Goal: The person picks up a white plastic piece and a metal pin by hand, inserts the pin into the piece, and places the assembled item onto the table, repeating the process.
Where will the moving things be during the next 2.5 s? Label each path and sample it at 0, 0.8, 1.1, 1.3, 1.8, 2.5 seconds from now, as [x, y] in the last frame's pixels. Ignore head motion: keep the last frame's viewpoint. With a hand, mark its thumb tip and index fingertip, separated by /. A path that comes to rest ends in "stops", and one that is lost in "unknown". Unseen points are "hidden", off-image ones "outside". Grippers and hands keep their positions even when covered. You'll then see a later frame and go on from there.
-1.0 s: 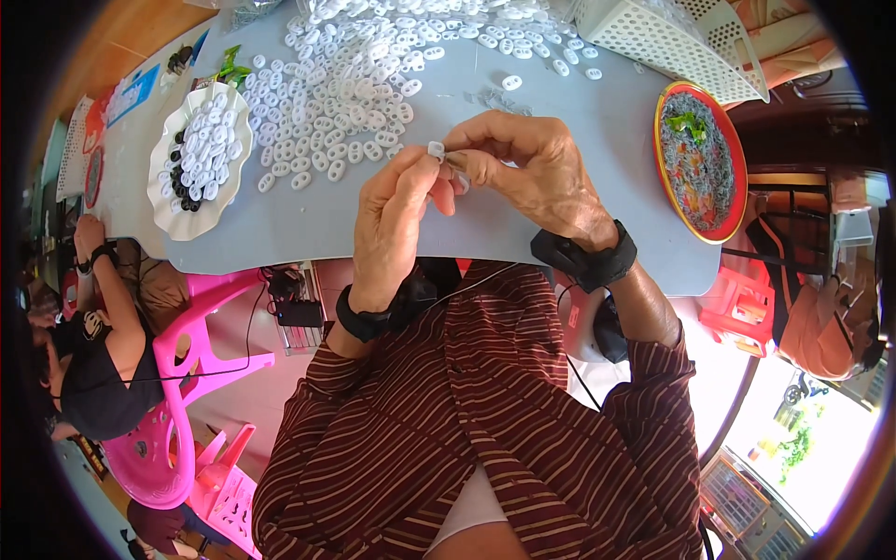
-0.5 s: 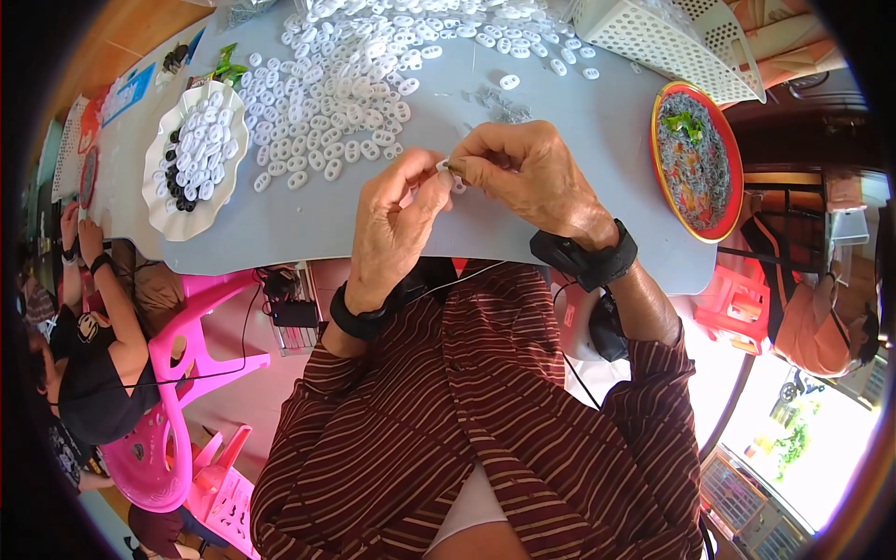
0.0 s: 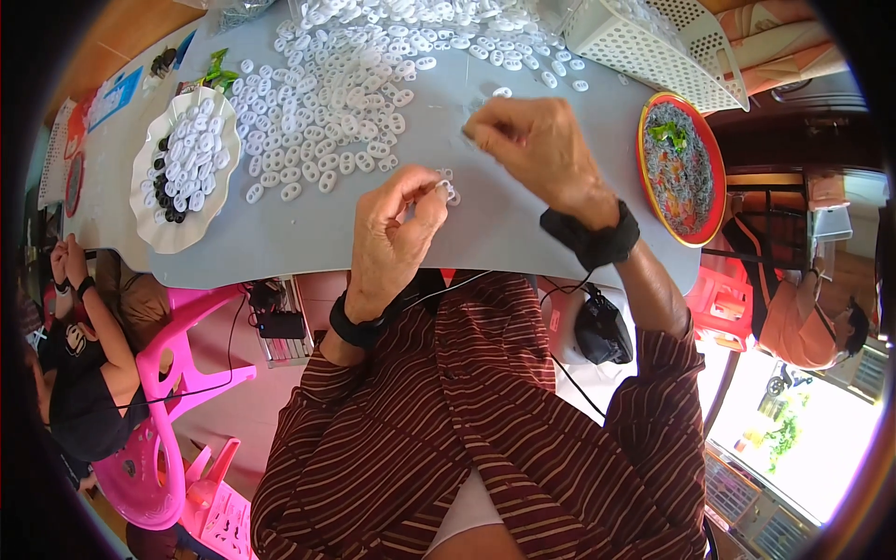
small metal pin: hidden hidden hidden [462, 151] [459, 180] [459, 187]
left hand: [441, 189]/[442, 193] [442, 194]/[449, 186] [435, 188]/[444, 184] [422, 180]/[435, 182] [443, 187]/[450, 185] [444, 189]/[446, 191]
right hand: [478, 136]/[475, 135] [472, 105]/[478, 108] [472, 109]/[472, 103] [469, 150]/[462, 136] [467, 180]/[458, 169] [467, 186]/[461, 170]

